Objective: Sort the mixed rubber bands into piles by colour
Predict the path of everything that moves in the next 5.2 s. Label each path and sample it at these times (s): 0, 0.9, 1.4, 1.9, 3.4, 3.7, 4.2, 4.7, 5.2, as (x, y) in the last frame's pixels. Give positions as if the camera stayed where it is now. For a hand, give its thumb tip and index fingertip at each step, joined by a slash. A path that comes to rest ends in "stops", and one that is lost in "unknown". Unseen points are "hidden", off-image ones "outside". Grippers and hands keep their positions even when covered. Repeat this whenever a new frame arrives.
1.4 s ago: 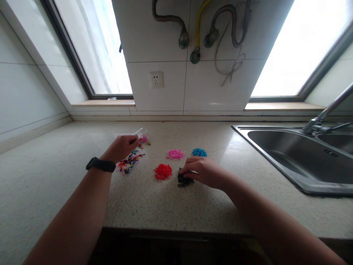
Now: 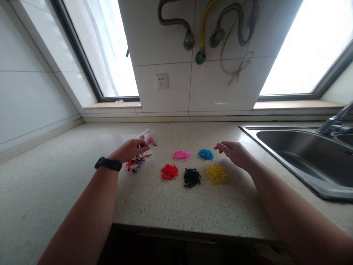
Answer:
black rubber band: (148, 155) (148, 156) (157, 149) (175, 146) (179, 149) (180, 150) (188, 169) (188, 175) (188, 175)
left hand: (149, 149)/(147, 151) (147, 156)/(146, 157) (155, 150)/(153, 151) (174, 149)/(173, 151) (174, 146)/(174, 150) (176, 147)/(174, 151) (187, 169)/(186, 170) (185, 177)/(185, 178) (186, 176)/(187, 177)
right hand: (217, 145)/(215, 150) (215, 148)/(214, 153) (215, 148)/(213, 153) stops

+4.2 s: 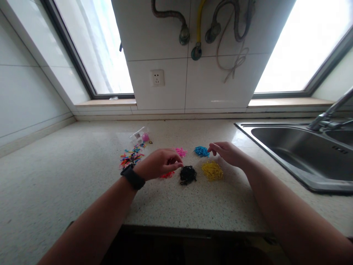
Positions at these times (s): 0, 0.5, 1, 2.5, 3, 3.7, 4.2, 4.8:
red rubber band: hidden hidden hidden hidden (143, 155) (159, 146) (202, 130) (196, 138)
left hand: (183, 166)/(182, 168) (181, 175)/(181, 175) (182, 173)/(183, 174) (133, 130)/(137, 134) (136, 131)/(140, 135) (135, 130)/(139, 134) (139, 134)/(142, 137) (140, 133)/(143, 137)
right hand: (210, 145)/(209, 153) (209, 145)/(209, 154) (210, 145)/(209, 153) (176, 141)/(176, 143) (145, 156)/(149, 153) (163, 146)/(162, 146) (203, 132)/(202, 133) (197, 141)/(198, 142)

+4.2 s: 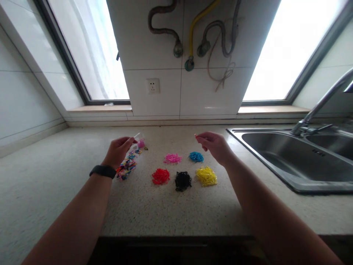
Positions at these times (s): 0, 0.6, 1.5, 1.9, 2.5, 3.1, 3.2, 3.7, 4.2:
red rubber band: (196, 135) (190, 143) (188, 146) (189, 146) (187, 146) (161, 174) (159, 177) hidden hidden
left hand: (134, 140)/(137, 143) (135, 139)/(139, 143) (138, 141)/(140, 145) (139, 141)/(141, 145) (139, 141)/(141, 145) (142, 142)/(144, 146) (142, 142)/(144, 146) (140, 141)/(142, 145) (138, 141)/(140, 145)
right hand: (197, 138)/(196, 138) (191, 147)/(192, 147) (192, 149)/(194, 149) (192, 149)/(193, 149) (191, 149)/(192, 150) (162, 176)/(165, 176) (160, 178)/(165, 177) (177, 159)/(179, 162) (211, 138)/(209, 144)

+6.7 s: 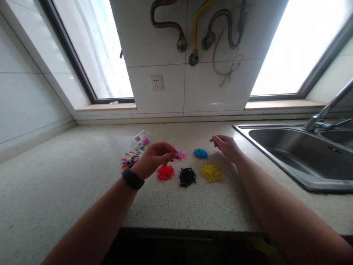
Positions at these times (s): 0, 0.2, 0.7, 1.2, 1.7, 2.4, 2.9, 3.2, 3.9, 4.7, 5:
blue rubber band: (178, 156) (180, 157) (182, 157) (197, 151) (198, 151) hidden hidden hidden hidden hidden hidden
pink rubber band: hidden hidden hidden hidden hidden hidden hidden hidden hidden (140, 158) (148, 154)
left hand: (177, 156)/(176, 153) (179, 159)/(179, 154) (180, 159)/(179, 157) (196, 152)/(196, 151) (198, 150)/(197, 150) (153, 139)/(154, 141) (135, 136)/(138, 139) stops
right hand: (212, 136)/(210, 142) (212, 136)/(210, 142) (211, 137)/(209, 143) (211, 137)/(209, 143) (211, 138)/(209, 143) (211, 138)/(209, 144) (212, 138)/(210, 144) (210, 139)/(209, 145) (147, 163)/(145, 160) (142, 160)/(143, 161) (150, 155)/(149, 155)

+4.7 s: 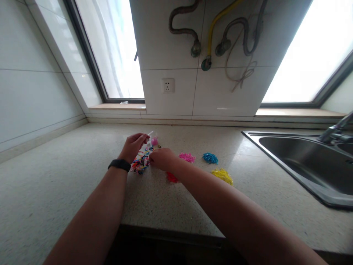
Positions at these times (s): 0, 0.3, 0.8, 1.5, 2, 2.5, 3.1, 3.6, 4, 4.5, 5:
pink rubber band: (149, 159) (158, 155) (201, 145) (201, 144) (202, 145) (193, 150) (183, 159) hidden hidden hidden hidden
left hand: (147, 135)/(150, 139) (148, 136)/(150, 139) (150, 138)/(153, 141) (152, 139)/(154, 142) (152, 139)/(154, 143) (154, 140)/(155, 144) (156, 141)/(157, 145) (153, 139)/(155, 144) (153, 140)/(154, 144) (152, 141)/(153, 145) (149, 155)/(146, 157)
right hand: (152, 161)/(152, 161) (161, 156)/(159, 156) (201, 146)/(201, 144) (207, 145)/(204, 144) (207, 145)/(204, 145) (194, 150)/(193, 151) (184, 160)/(185, 160) (211, 141)/(210, 145) (231, 135)/(227, 140) stops

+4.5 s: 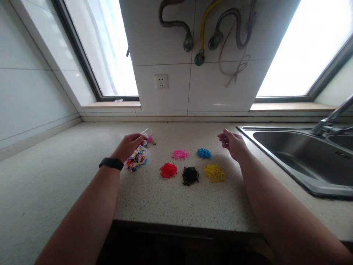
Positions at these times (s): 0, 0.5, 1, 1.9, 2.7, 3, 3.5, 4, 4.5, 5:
red rubber band: hidden hidden hidden hidden (144, 150) (147, 142) (163, 143) (170, 146) (174, 151) (174, 159)
left hand: (145, 137)/(147, 141) (143, 151)/(140, 154) (141, 156)/(139, 158) (145, 148)/(142, 152) (144, 148)/(142, 152) (148, 142)/(148, 146) (161, 142)/(162, 145) (163, 145)/(168, 146) (170, 155)/(171, 151) (172, 156)/(173, 154)

